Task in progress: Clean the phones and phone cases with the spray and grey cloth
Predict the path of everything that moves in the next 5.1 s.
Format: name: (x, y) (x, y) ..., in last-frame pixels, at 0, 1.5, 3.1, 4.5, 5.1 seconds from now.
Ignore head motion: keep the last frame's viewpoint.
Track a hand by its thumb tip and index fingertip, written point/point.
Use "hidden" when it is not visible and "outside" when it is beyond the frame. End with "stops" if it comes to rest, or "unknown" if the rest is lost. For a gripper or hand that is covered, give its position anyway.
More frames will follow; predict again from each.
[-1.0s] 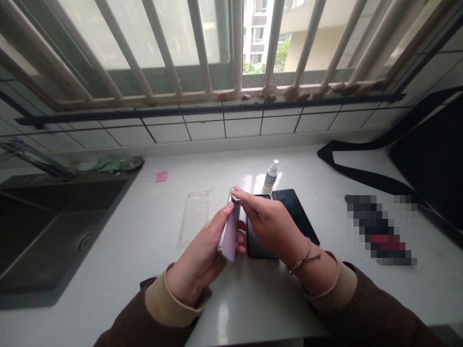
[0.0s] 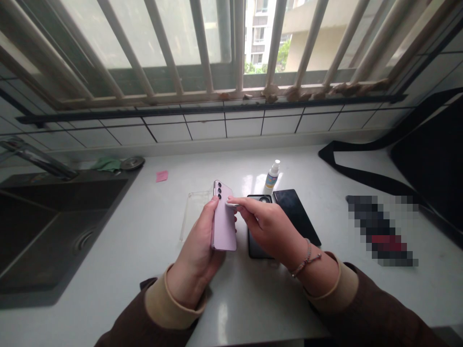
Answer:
lilac smartphone: (224, 218) (227, 221) (202, 211) hidden (234, 229)
grey cleaning cloth: (231, 204) (235, 198) (229, 220) (226, 254) (257, 187)
left hand: (218, 196)/(230, 200) (216, 196)/(234, 197) (181, 197)/(203, 190) unknown
right hand: (240, 211)/(227, 203) (243, 206)/(231, 199) (239, 214)/(227, 216) (226, 236)/(228, 242) (265, 184)/(257, 187)

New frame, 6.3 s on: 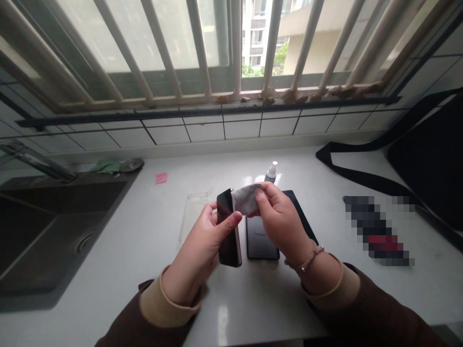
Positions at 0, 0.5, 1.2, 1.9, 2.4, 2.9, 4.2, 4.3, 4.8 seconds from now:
lilac smartphone: (229, 228) (232, 226) (228, 215) (230, 242) (225, 236) (222, 233) (216, 225) (214, 225) (222, 226)
grey cleaning cloth: (246, 200) (247, 197) (256, 193) (230, 203) (216, 218) (218, 234) (208, 256) (208, 260) (243, 192)
left hand: (244, 210)/(232, 205) (223, 203)/(231, 200) (198, 194)/(226, 185) (221, 205)/(252, 217) (211, 203)/(233, 199) (207, 201)/(231, 199) (198, 199)/(229, 200) (193, 199)/(224, 199) (197, 199)/(229, 201)
right hand: (254, 190)/(249, 197) (252, 189)/(248, 195) (261, 185)/(257, 186) (241, 208)/(227, 202) (232, 232)/(212, 233) (232, 230)/(219, 236) (225, 251)/(209, 259) (225, 256)/(209, 265) (251, 198)/(243, 195)

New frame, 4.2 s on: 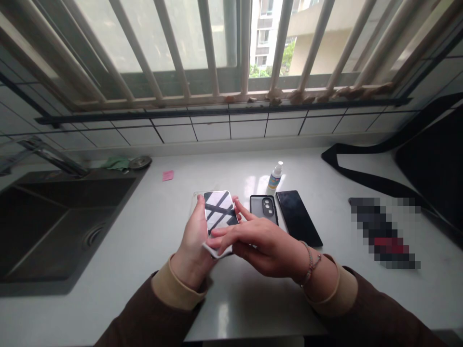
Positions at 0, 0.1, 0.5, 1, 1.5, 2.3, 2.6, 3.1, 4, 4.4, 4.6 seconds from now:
lilac smartphone: (221, 222) (219, 222) (226, 223) (208, 213) (229, 213) stops
grey cleaning cloth: (216, 250) (216, 254) (249, 190) (240, 224) (239, 218) (238, 222) (233, 223) (232, 222) (265, 195) (263, 199) (262, 193)
black-rimmed translucent phone case: (263, 210) (263, 210) (263, 210) (263, 210) (263, 210) (263, 210) (263, 210) (263, 210) (272, 228) (269, 223) (262, 212)
left hand: (205, 196)/(234, 198) (200, 196)/(230, 197) (204, 196)/(235, 198) (183, 194)/(213, 191) (220, 194)/(227, 194) unknown
right hand: (232, 246)/(217, 252) (231, 250)/(217, 258) (257, 195)/(249, 193) (250, 207)/(243, 215) (239, 209)/(235, 219) (239, 212)/(236, 218) (236, 214)/(234, 215) (235, 215)/(233, 216) (264, 196)/(262, 200) (264, 196)/(262, 200) (266, 192)/(264, 196)

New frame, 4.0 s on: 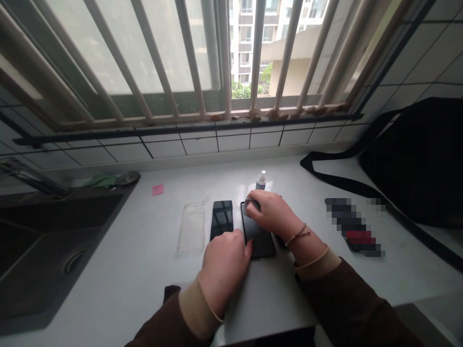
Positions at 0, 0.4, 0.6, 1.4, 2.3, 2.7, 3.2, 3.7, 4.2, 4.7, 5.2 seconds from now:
grey cleaning cloth: (252, 202) (250, 206) (248, 200) (266, 182) (213, 238) (264, 188) (233, 201) (215, 231) (246, 191) (216, 236) (253, 189)
black-rimmed translucent phone case: (257, 230) (255, 228) (248, 217) (239, 226) (214, 216) (229, 224) (240, 234) (213, 216) (232, 226) (215, 216) (226, 223)
left hand: (248, 240)/(240, 246) (240, 235)/(238, 245) (236, 229)/(232, 238) (236, 223)/(241, 206) (199, 203)/(226, 201) (213, 204)/(240, 209) (230, 212)/(248, 208) (200, 205)/(224, 201) (220, 205)/(243, 206) (200, 205)/(222, 201) (215, 205)/(239, 206)
right hand: (251, 203)/(250, 207) (250, 203)/(249, 207) (252, 199)/(250, 203) (269, 182)/(264, 181) (228, 240)/(216, 247) (274, 181)/(263, 181) (239, 209)/(227, 201) (227, 238)/(214, 240) (252, 194)/(244, 192) (231, 236)/(218, 243) (260, 188)/(252, 191)

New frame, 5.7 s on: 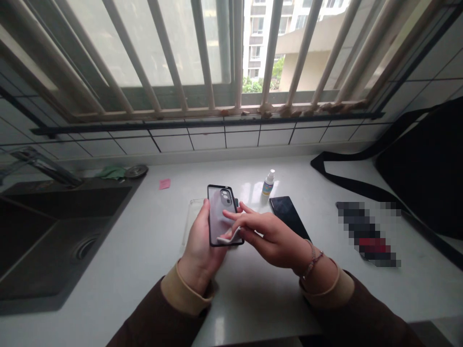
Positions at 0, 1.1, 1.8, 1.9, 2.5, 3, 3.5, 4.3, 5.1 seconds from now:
grey cleaning cloth: (229, 236) (231, 219) (241, 220) (256, 197) (252, 191) (260, 199) (249, 193) (236, 205) (237, 218)
black-rimmed translucent phone case: (224, 215) (224, 216) (219, 212) (226, 215) (244, 242) (228, 219) (240, 239) (229, 221) (216, 216)
left hand: (211, 201)/(233, 197) (213, 201)/(230, 197) (206, 199)/(226, 196) (215, 200)/(236, 199) (242, 212)/(267, 228) (220, 200)/(247, 204) (235, 210)/(243, 209) (217, 205)/(225, 200) (198, 200)/(224, 193)
right hand: (238, 233)/(227, 240) (241, 225)/(230, 227) (251, 208)/(242, 210) (265, 191)/(256, 192) (263, 197)/(253, 192) (270, 190)/(263, 195) (258, 198)/(249, 193) (249, 210)/(238, 206) (248, 221)/(235, 220)

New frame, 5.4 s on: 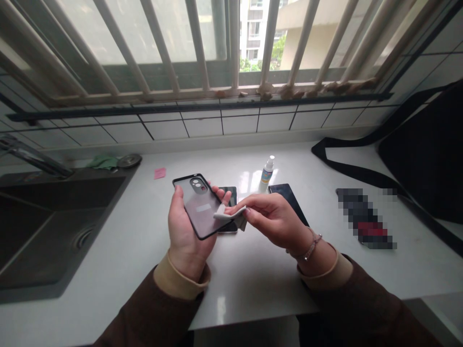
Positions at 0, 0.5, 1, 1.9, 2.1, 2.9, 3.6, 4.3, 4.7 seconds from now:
grey cleaning cloth: (230, 216) (237, 206) (234, 221) (246, 193) (240, 190) (240, 198) (228, 221) (242, 217) (250, 212)
black-rimmed translucent phone case: (202, 205) (191, 203) (187, 202) (229, 225) (235, 239) (236, 245) (224, 212) (219, 217) (238, 217)
left hand: (181, 185)/(207, 183) (188, 184)/(192, 185) (190, 181)/(192, 188) (231, 191)/(247, 204) (250, 205)/(256, 222) (242, 200)/(247, 219) (219, 190)/(230, 198) (198, 184)/(231, 187) (221, 188)/(241, 185)
right hand: (242, 211)/(230, 214) (238, 197)/(234, 202) (234, 206)/(234, 212) (250, 191)/(243, 190) (252, 189)/(244, 190) (251, 202)/(236, 197) (251, 228)/(237, 240) (241, 205)/(241, 216) (247, 199)/(245, 208)

